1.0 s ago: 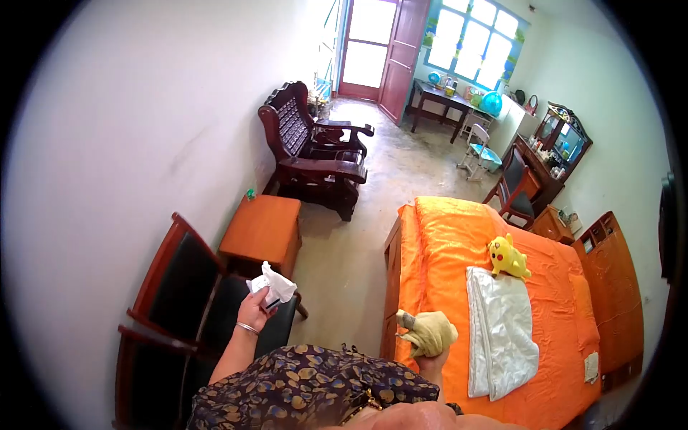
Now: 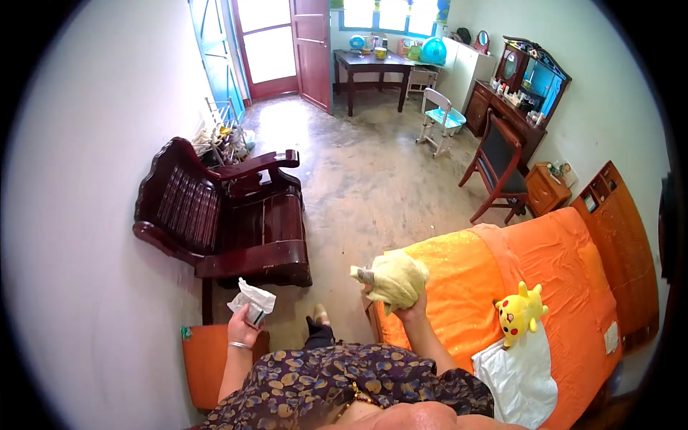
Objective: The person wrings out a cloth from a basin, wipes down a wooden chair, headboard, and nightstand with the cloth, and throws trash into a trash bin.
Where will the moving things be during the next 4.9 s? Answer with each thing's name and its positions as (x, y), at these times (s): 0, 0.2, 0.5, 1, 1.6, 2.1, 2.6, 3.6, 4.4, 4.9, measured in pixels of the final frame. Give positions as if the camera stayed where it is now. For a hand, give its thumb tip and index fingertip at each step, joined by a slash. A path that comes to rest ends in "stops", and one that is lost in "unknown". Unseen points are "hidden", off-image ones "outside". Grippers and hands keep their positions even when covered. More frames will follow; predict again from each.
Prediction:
crumpled white tissue and small box: (253, 302) (252, 248) (268, 189) (276, 142) (281, 106) (277, 88) (267, 86) (246, 113) hidden hidden
pale yellow cloth: (396, 279) (395, 235) (407, 201) (391, 128) (366, 92) (361, 84) (332, 72) hidden hidden (359, 70)
left hand: (245, 306)/(248, 301) (245, 249)/(249, 245) (258, 189)/(263, 186) (272, 140)/(272, 140) (278, 104)/(276, 106) (276, 87)/(274, 88) (267, 84)/(266, 86) (245, 114)/(243, 117) (266, 108)/(267, 107) (292, 94)/(293, 93)
right hand: (421, 272)/(399, 264) (414, 228)/(396, 220) (422, 196)/(409, 190) (401, 123)/(391, 122) (371, 88)/(364, 89) (365, 80)/(360, 82) (336, 68)/(331, 72) unknown

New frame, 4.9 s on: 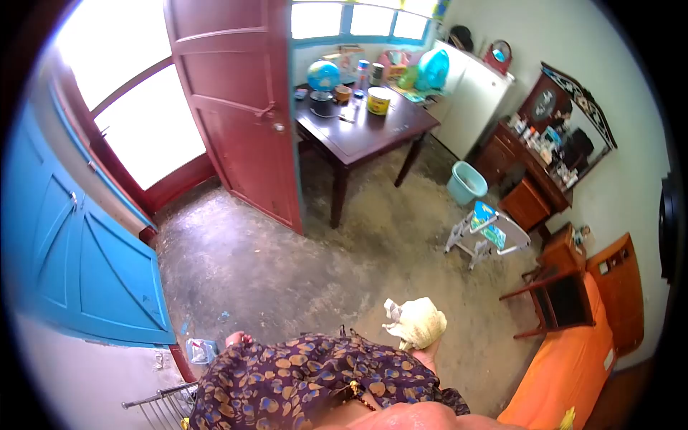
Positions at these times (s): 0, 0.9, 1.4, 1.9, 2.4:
pale yellow cloth: (419, 322) (482, 261) (512, 208) (510, 173) (503, 154)
left hand: (244, 332)/(247, 333) (349, 206)/(351, 207) (408, 169)/(408, 171) (420, 152)/(421, 155) (450, 132)/(451, 134)
right hand: (439, 321)/(423, 313) (494, 266)/(486, 257) (520, 212)/(514, 205) (519, 177)/(513, 172) (510, 156)/(504, 155)

